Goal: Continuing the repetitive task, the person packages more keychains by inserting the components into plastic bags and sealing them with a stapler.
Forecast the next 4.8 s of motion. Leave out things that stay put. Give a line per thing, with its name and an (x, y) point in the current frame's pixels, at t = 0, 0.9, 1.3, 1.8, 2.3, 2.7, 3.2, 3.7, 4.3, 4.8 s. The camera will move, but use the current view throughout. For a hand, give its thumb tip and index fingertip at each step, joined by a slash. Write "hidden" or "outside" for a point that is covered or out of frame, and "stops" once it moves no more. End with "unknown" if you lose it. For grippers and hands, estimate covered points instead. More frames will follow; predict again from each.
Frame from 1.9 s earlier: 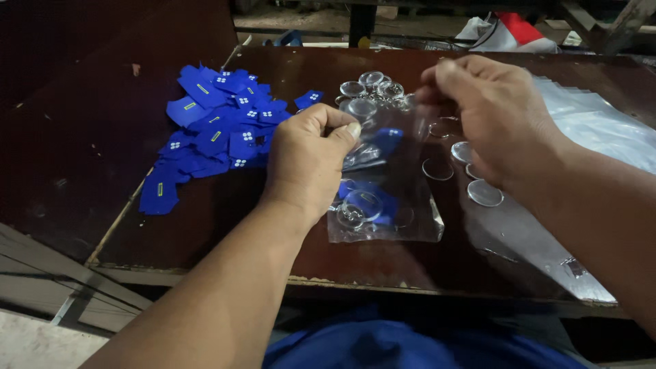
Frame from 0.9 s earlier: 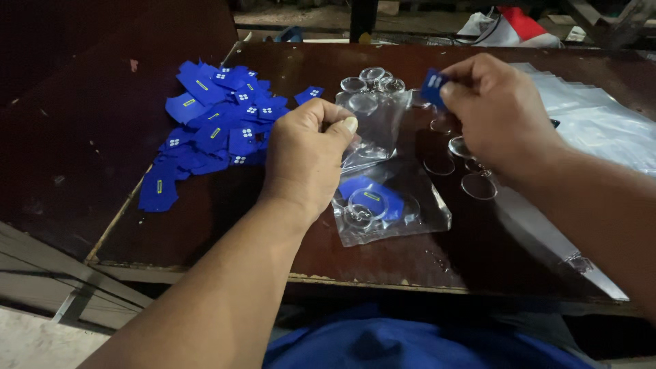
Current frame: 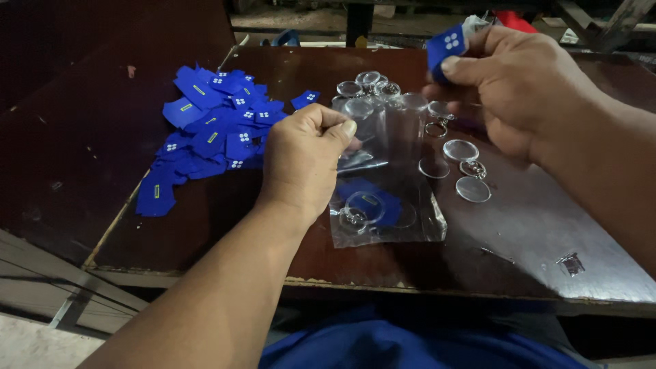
clear plastic bag with keychain parts: (385, 174) (384, 174) (385, 175) (385, 172) (390, 146) (379, 131) (391, 121) (391, 107) (383, 121) (384, 127)
blue cutout with white dots: (446, 51) (414, 74) (409, 96) (407, 96) (411, 68) (405, 61) (418, 48) (423, 40) (386, 62) (384, 82)
left hand: (353, 125)/(355, 132) (355, 121)/(357, 130) (355, 120)/(359, 128) (354, 121)/(356, 117) (366, 148)/(366, 132) (349, 136)/(349, 122) (373, 163)/(361, 131) (364, 158)/(357, 126) (366, 137)/(364, 153) (354, 161)/(353, 107)
right hand: (444, 64)/(449, 55) (418, 83)/(425, 79) (415, 96)/(414, 98) (416, 102)/(415, 81) (425, 56)/(434, 41) (428, 54)/(431, 37) (442, 42)/(440, 25) (447, 35)/(448, 20) (468, 3)/(432, 24) (426, 53)/(423, 64)

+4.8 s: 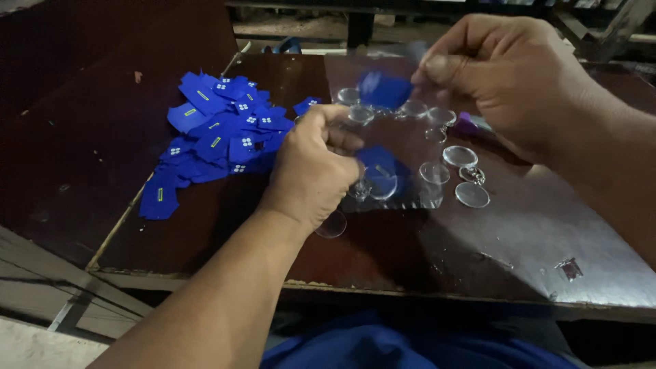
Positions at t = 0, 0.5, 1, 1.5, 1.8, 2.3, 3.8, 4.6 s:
clear plastic bag with keychain parts: (384, 133) (400, 107) (396, 113) (403, 131) (402, 150) (395, 140) (408, 146) (394, 122)
blue cutout with white dots: (384, 90) (386, 124) (370, 133) (383, 145) (385, 160) (377, 154) (391, 154) (385, 135)
left hand: (355, 167)/(354, 114) (379, 165)/(368, 136) (369, 147)/(363, 150) (372, 137)/(363, 153) (366, 143)/(355, 162) (359, 144)/(360, 149) (354, 139)/(357, 150) (371, 158)/(368, 148)
right hand: (426, 63)/(422, 73) (451, 30)/(451, 51) (500, 14)/(428, 63) (413, 143)/(408, 139) (424, 140)/(419, 131) (428, 147)/(425, 132) (432, 143)/(431, 146) (426, 153)/(419, 147)

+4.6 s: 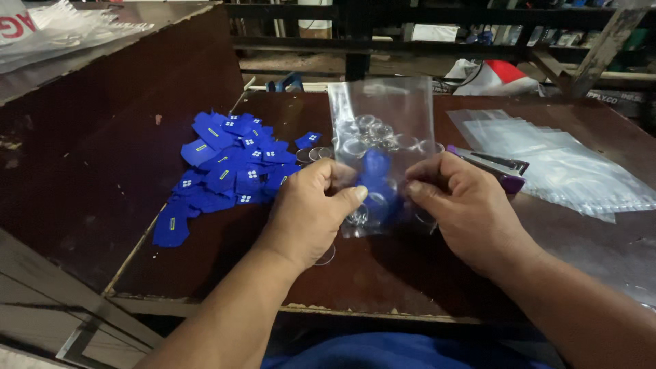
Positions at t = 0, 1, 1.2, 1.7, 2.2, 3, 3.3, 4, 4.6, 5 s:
clear plastic bag with keychain parts: (382, 159) (383, 182) (381, 185) (375, 197) (392, 183) (374, 202) (370, 207) (378, 212) (387, 224) (387, 234)
blue cutout with white dots: (375, 170) (374, 187) (371, 190) (367, 189) (382, 188) (374, 198) (370, 201) (379, 202) (379, 219) (385, 227)
left hand: (363, 191)/(360, 182) (358, 188)/(356, 203) (355, 185)/(355, 199) (353, 181)/(345, 200) (357, 175)/(360, 189) (350, 176)/(354, 193) (362, 174)/(354, 195) (356, 181)/(361, 175) (371, 190)/(374, 188) (373, 199)/(377, 196)
right hand: (412, 186)/(406, 181) (415, 185)/(407, 169) (418, 187)/(404, 161) (407, 195)/(388, 154) (423, 170)/(408, 155) (409, 195)/(382, 159) (399, 200)/(374, 174) (418, 161)/(393, 166) (388, 178)/(393, 193) (397, 182)/(386, 177)

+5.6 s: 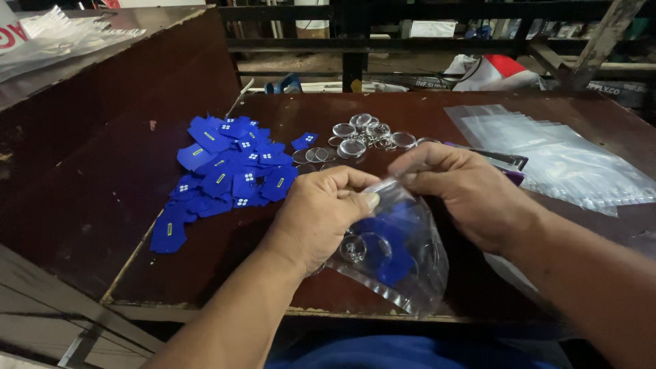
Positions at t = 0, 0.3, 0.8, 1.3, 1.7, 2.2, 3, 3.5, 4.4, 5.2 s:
clear plastic bag with keychain parts: (392, 244) (399, 249) (394, 236) (396, 246) (404, 228) (402, 233) (400, 216) (400, 223) (384, 180) (394, 199)
blue cutout with white dots: (395, 220) (402, 220) (388, 217) (388, 228) (390, 213) (392, 216) (393, 197) (395, 205) (378, 163) (382, 177)
purple stapler: (498, 165) (498, 165) (498, 165) (498, 165) (498, 165) (498, 165) (498, 165) (498, 165) (482, 150) (490, 150)
left hand: (379, 199)/(386, 190) (378, 186)/(385, 196) (376, 191)/(370, 209) (376, 194)/(379, 196) (382, 183)/(382, 176) (369, 190)/(384, 178) (372, 176)/(369, 190) (374, 178)/(369, 194) (365, 140)/(358, 159) (359, 158)/(359, 175)
right hand: (401, 179)/(395, 175) (400, 194)/(401, 194) (397, 181)/(398, 191) (388, 190)/(388, 198) (397, 181)/(388, 175) (398, 186)/(388, 183) (396, 166)/(392, 165) (387, 174)/(385, 174) (487, 149)/(484, 136) (501, 139)/(504, 144)

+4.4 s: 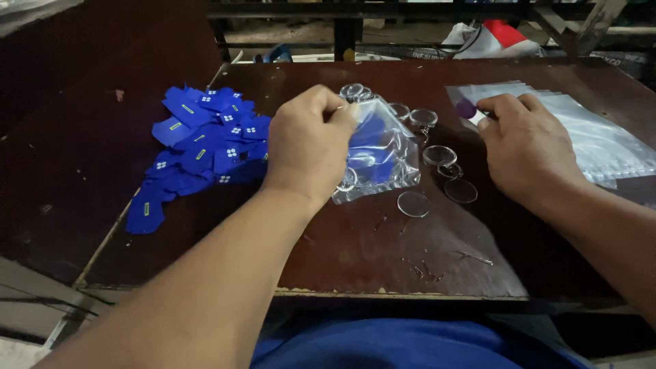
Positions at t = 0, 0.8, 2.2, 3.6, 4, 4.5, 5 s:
clear plastic bag with keychain parts: (375, 152) (386, 172) (398, 190) (403, 210) (407, 207) (403, 206) (403, 213)
blue cutout with white dots: (369, 133) (373, 149) (388, 164) (396, 189) (402, 188) (399, 183) (397, 189)
purple stapler: (482, 118) (490, 118) (516, 44) (389, 97) (395, 89) (394, 95) (387, 106)
left hand: (355, 108)/(348, 129) (348, 128)/(348, 147) (365, 148)/(366, 162) (381, 164)/(373, 176) (398, 160)/(376, 174) (380, 156)/(364, 174) (372, 163)/(355, 178)
right hand: (486, 118)/(484, 105) (501, 107)/(504, 113) (526, 9)/(508, 28) (417, 51)/(393, 112) (421, 41)/(390, 105) (431, 52)/(385, 106) (413, 74)/(421, 127)

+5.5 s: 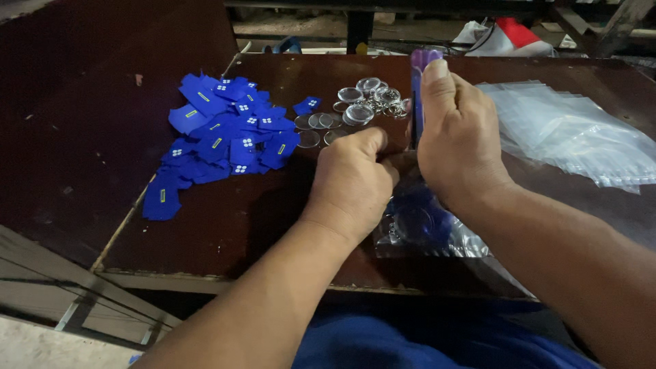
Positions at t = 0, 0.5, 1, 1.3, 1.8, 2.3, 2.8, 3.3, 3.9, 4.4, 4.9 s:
clear plastic bag with keychain parts: (422, 213) (423, 210) (425, 212) (421, 213) (421, 214) (433, 211) (412, 184) (455, 131) (643, 162) (619, 181) (609, 165)
blue cutout with white dots: (413, 193) (411, 199) (421, 191) (418, 195) (415, 189) (413, 184) (410, 178) (451, 117) (652, 149) (632, 148) (608, 148)
purple stapler: (420, 98) (456, 106) (463, 97) (454, 98) (423, 102) (430, 95) hidden hidden (456, 165) stops
left hand: (405, 164)/(378, 174) (412, 158)/(400, 177) (409, 158)/(399, 176) (399, 162)/(398, 176) (395, 168)/(388, 176) (409, 169)/(400, 155) (384, 147)/(388, 151) (403, 151)/(386, 99) (415, 165)/(440, 146) (409, 188)/(392, 146) (408, 184)/(390, 149)
right hand: (441, 64)/(444, 120) (495, 71)/(441, 99) (514, 58)/(445, 89) (496, 51)/(428, 97) (444, 68)/(447, 128) (450, 53)/(438, 124) (433, 121)/(451, 155) (487, 103)/(486, 114) (642, 150)/(643, 142) (621, 162)/(623, 148) (633, 137)/(631, 129)

